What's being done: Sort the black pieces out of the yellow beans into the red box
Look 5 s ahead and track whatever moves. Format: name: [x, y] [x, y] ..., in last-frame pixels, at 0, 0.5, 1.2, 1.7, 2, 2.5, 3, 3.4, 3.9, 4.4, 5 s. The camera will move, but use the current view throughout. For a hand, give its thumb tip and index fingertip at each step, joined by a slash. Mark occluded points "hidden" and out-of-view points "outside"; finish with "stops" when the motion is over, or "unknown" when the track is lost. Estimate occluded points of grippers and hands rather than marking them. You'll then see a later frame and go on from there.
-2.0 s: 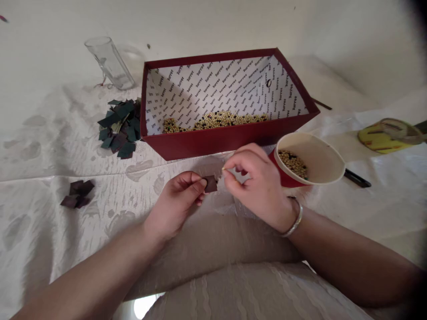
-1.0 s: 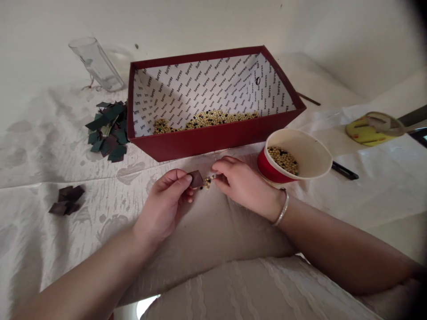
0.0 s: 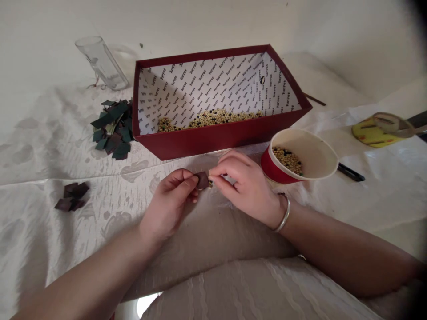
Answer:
right hand: [212, 175]/[212, 180] [205, 185]/[208, 193] [256, 149]/[258, 154] [254, 167]/[252, 165] [237, 190]/[238, 187] [227, 185]/[229, 191] [208, 185]/[211, 191] [209, 184]/[212, 188] [208, 185]/[209, 189] [209, 183]/[210, 188] [271, 142]/[274, 145]

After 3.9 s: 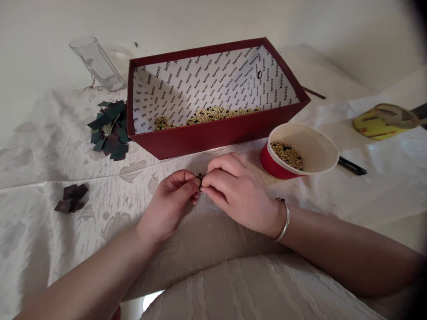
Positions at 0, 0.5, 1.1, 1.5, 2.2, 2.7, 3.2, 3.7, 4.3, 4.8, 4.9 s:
left hand: [201, 181]/[199, 189] [201, 180]/[198, 188] [195, 176]/[191, 183] [192, 174]/[189, 185] [193, 176]/[191, 185] [200, 178]/[198, 185] [199, 180]/[198, 187] [193, 175]/[190, 185] stops
right hand: [206, 183]/[207, 187] [207, 181]/[208, 186] [268, 137]/[271, 139] unknown

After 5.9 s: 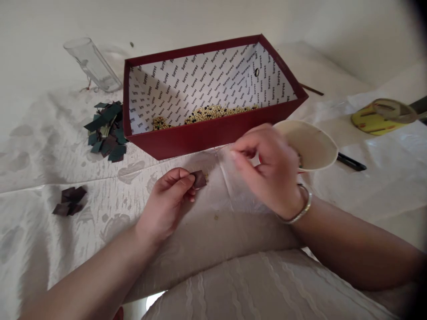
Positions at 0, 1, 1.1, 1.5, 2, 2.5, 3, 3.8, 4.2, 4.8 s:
small dark brown square piece: [199, 180] [195, 176] [195, 176] [197, 178] [196, 177] [196, 177] [189, 170] [191, 174] [195, 175] [194, 177]
left hand: [194, 176]/[191, 185] [190, 174]/[189, 183] [191, 174]/[189, 184] [194, 177]/[192, 185] [195, 176]/[193, 185] [193, 174]/[189, 186] [185, 170]/[182, 178] [188, 172]/[185, 180] [193, 177]/[191, 185] [194, 176]/[191, 183]
right hand: [235, 150]/[235, 159] [207, 178]/[208, 183] [205, 178]/[207, 185] [202, 178]/[206, 187] [202, 179]/[204, 185] [239, 152]/[241, 160] [285, 134]/[272, 143] [212, 168]/[211, 174] [199, 180]/[200, 186] [200, 179]/[202, 184]

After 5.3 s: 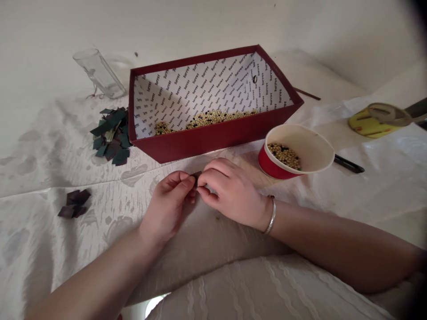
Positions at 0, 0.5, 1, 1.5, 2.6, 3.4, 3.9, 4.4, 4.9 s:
small dark brown square piece: [196, 180] [189, 173] [189, 173] [193, 177] [194, 176] [191, 173] [189, 173] [192, 171] [191, 174]
left hand: [196, 178]/[193, 187] [186, 174]/[182, 180] [187, 173]/[184, 181] [190, 176]/[187, 184] [191, 176]/[188, 184] [187, 173]/[186, 178] [186, 171]/[183, 175] [188, 172]/[186, 176] [187, 173]/[185, 180]
right hand: [201, 184]/[203, 189] [293, 120]/[290, 127] [212, 182]/[210, 182] [208, 175]/[208, 180] [211, 175]/[209, 179] [239, 232]/[242, 223] [257, 215]/[264, 218] [254, 186]/[256, 184] [219, 221]/[217, 223]

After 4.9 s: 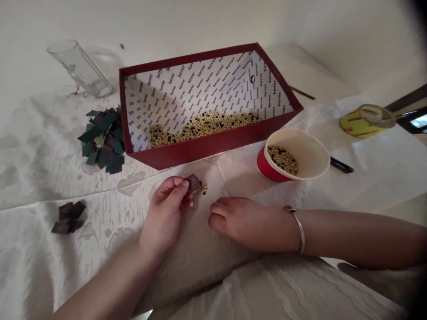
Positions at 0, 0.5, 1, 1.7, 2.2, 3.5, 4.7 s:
small dark brown square piece: [193, 184] [197, 190] [199, 190] [200, 189] [192, 183] [186, 180] [191, 180]
red paper cup of beans: [294, 156] [294, 156] [294, 156] [294, 156] [294, 156] [226, 243] [224, 244]
left hand: [190, 183]/[188, 190] [197, 189]/[198, 196] [197, 187]/[198, 196] [197, 187]/[196, 197] [186, 182]/[186, 190] [182, 181]/[180, 186] [189, 181]/[188, 185]
right hand: [222, 228]/[220, 230] [203, 189]/[200, 193] [205, 188]/[205, 193] [204, 189]/[207, 194] [294, 126]/[301, 133] [233, 203]/[230, 208] [197, 179]/[201, 185]

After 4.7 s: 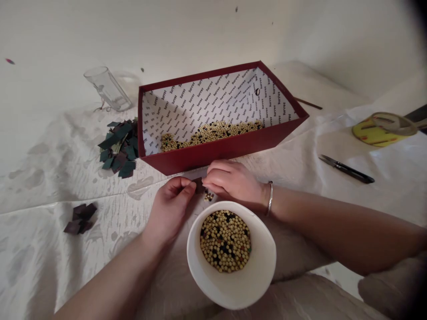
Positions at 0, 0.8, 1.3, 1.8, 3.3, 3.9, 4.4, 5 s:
small dark brown square piece: [198, 185] [200, 186] [197, 182] [198, 183] [193, 184] [191, 184] [83, 213] [75, 216]
left hand: [196, 185]/[195, 190] [196, 185]/[196, 191] [193, 182]/[193, 187] [194, 181]/[194, 187] [189, 180]/[187, 189] [188, 181]/[186, 191] [82, 216]/[79, 221] [128, 171]/[133, 170]
right hand: [204, 183]/[207, 190] [218, 171]/[219, 175] [214, 183]/[210, 184] [210, 190]/[210, 191] [220, 177]/[221, 182] [206, 197]/[206, 202] stops

